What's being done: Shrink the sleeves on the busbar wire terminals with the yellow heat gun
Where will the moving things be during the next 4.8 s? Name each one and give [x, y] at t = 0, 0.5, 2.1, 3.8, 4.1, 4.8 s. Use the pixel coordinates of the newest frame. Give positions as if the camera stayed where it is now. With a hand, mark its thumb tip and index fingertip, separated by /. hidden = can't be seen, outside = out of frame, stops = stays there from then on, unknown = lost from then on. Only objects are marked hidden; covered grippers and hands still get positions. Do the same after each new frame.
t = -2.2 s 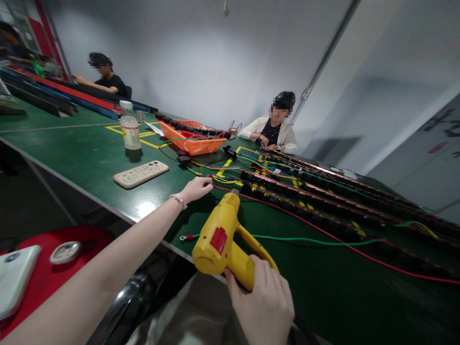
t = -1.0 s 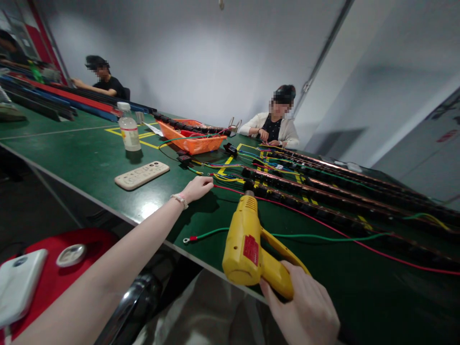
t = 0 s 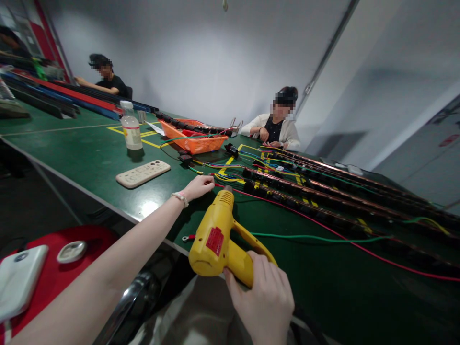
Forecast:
yellow heat gun: [220, 241] [218, 243] [216, 239] [214, 237] [214, 237] [237, 244]

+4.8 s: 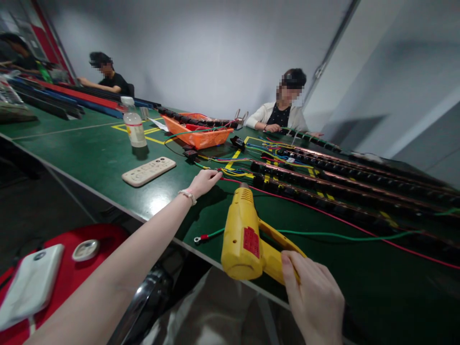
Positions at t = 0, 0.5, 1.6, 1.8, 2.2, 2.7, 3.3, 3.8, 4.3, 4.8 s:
yellow heat gun: [249, 241] [275, 247] [218, 233] [221, 235] [253, 244] [271, 251] [265, 250] [236, 244] [213, 241] [235, 244]
left hand: [222, 174]/[213, 184] [221, 171]/[213, 182] [221, 174]/[213, 184] [221, 174]/[212, 185] [220, 173]/[212, 184] [215, 181]/[210, 187] [228, 191]/[221, 191] [227, 181]/[221, 185] [224, 177]/[219, 183] [223, 176]/[221, 181]
right hand: [284, 259]/[282, 257] [300, 276]/[310, 271] [231, 261]/[252, 249] [237, 265]/[257, 250] [272, 276]/[290, 262] [293, 283]/[310, 272] [286, 283]/[305, 277] [251, 271]/[272, 264] [230, 266]/[250, 255] [255, 272]/[273, 259]

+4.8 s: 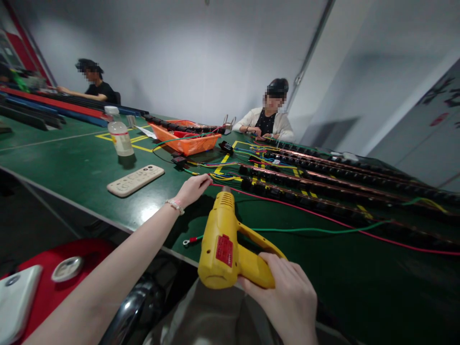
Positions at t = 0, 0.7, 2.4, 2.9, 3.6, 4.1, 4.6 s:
yellow heat gun: [226, 247] [265, 254] hidden hidden [239, 235] [231, 239] [204, 241]
black busbar with coloured wire leads: [326, 207] [326, 207] [326, 207] [311, 211] stops
long red wire with ring terminal: [314, 214] [311, 214] [296, 220] stops
left hand: [212, 181]/[210, 185] [209, 179]/[209, 181] [217, 186]/[220, 181] [216, 191]/[218, 192] [211, 185]/[202, 185] [201, 176]/[197, 186] [201, 177]/[196, 187]
right hand: [243, 272]/[260, 258] [282, 285]/[299, 272] unknown

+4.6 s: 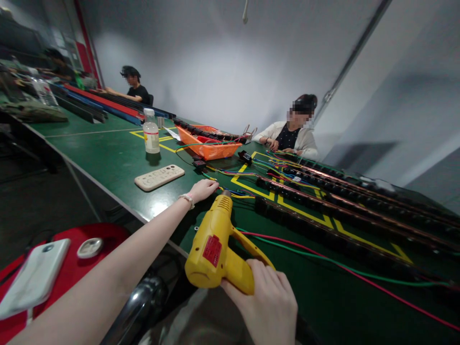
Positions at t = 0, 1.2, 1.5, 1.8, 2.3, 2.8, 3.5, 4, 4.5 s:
yellow heat gun: [217, 249] [241, 245] [252, 248] [249, 247] [209, 238] [202, 233] [243, 251] [244, 249] [208, 240]
right hand: [225, 277]/[247, 268] [250, 273]/[270, 268] [262, 277]/[283, 273] [258, 278]/[280, 274] [212, 263]/[235, 256] [210, 258]/[229, 251] [255, 282]/[278, 276] [253, 278]/[276, 277] [214, 265]/[236, 259]

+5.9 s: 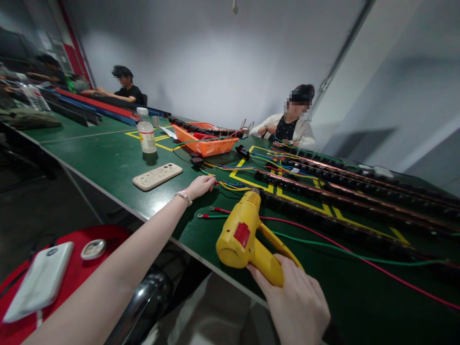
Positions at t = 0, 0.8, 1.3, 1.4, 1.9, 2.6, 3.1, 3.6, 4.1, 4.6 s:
yellow heat gun: [244, 237] [244, 237] [220, 236] [214, 234] [200, 224] [211, 242] [245, 239] [240, 241] [207, 235] [198, 228]
right hand: [253, 263]/[278, 258] [254, 265]/[277, 258] [229, 263]/[251, 254] [221, 260]/[243, 249] [204, 248]/[224, 239] [222, 269]/[244, 254] [254, 267]/[279, 260] [250, 269]/[273, 263] [215, 261]/[237, 250] [204, 256]/[227, 243]

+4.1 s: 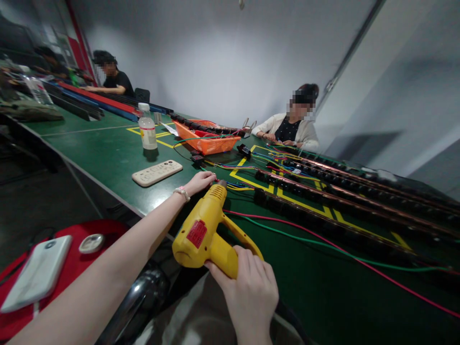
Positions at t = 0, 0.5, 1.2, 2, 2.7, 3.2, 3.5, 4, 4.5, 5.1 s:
yellow heat gun: [205, 234] [196, 227] [220, 242] [245, 241] [219, 241] [199, 226] [198, 226] [222, 241] [243, 238] [240, 241]
right hand: [211, 260]/[235, 250] [201, 255]/[225, 242] [229, 272]/[252, 259] [255, 270]/[281, 264] [227, 270]/[250, 261] [203, 253]/[226, 242] [204, 253]/[226, 242] [231, 270]/[255, 257] [252, 266]/[277, 261] [249, 270]/[273, 263]

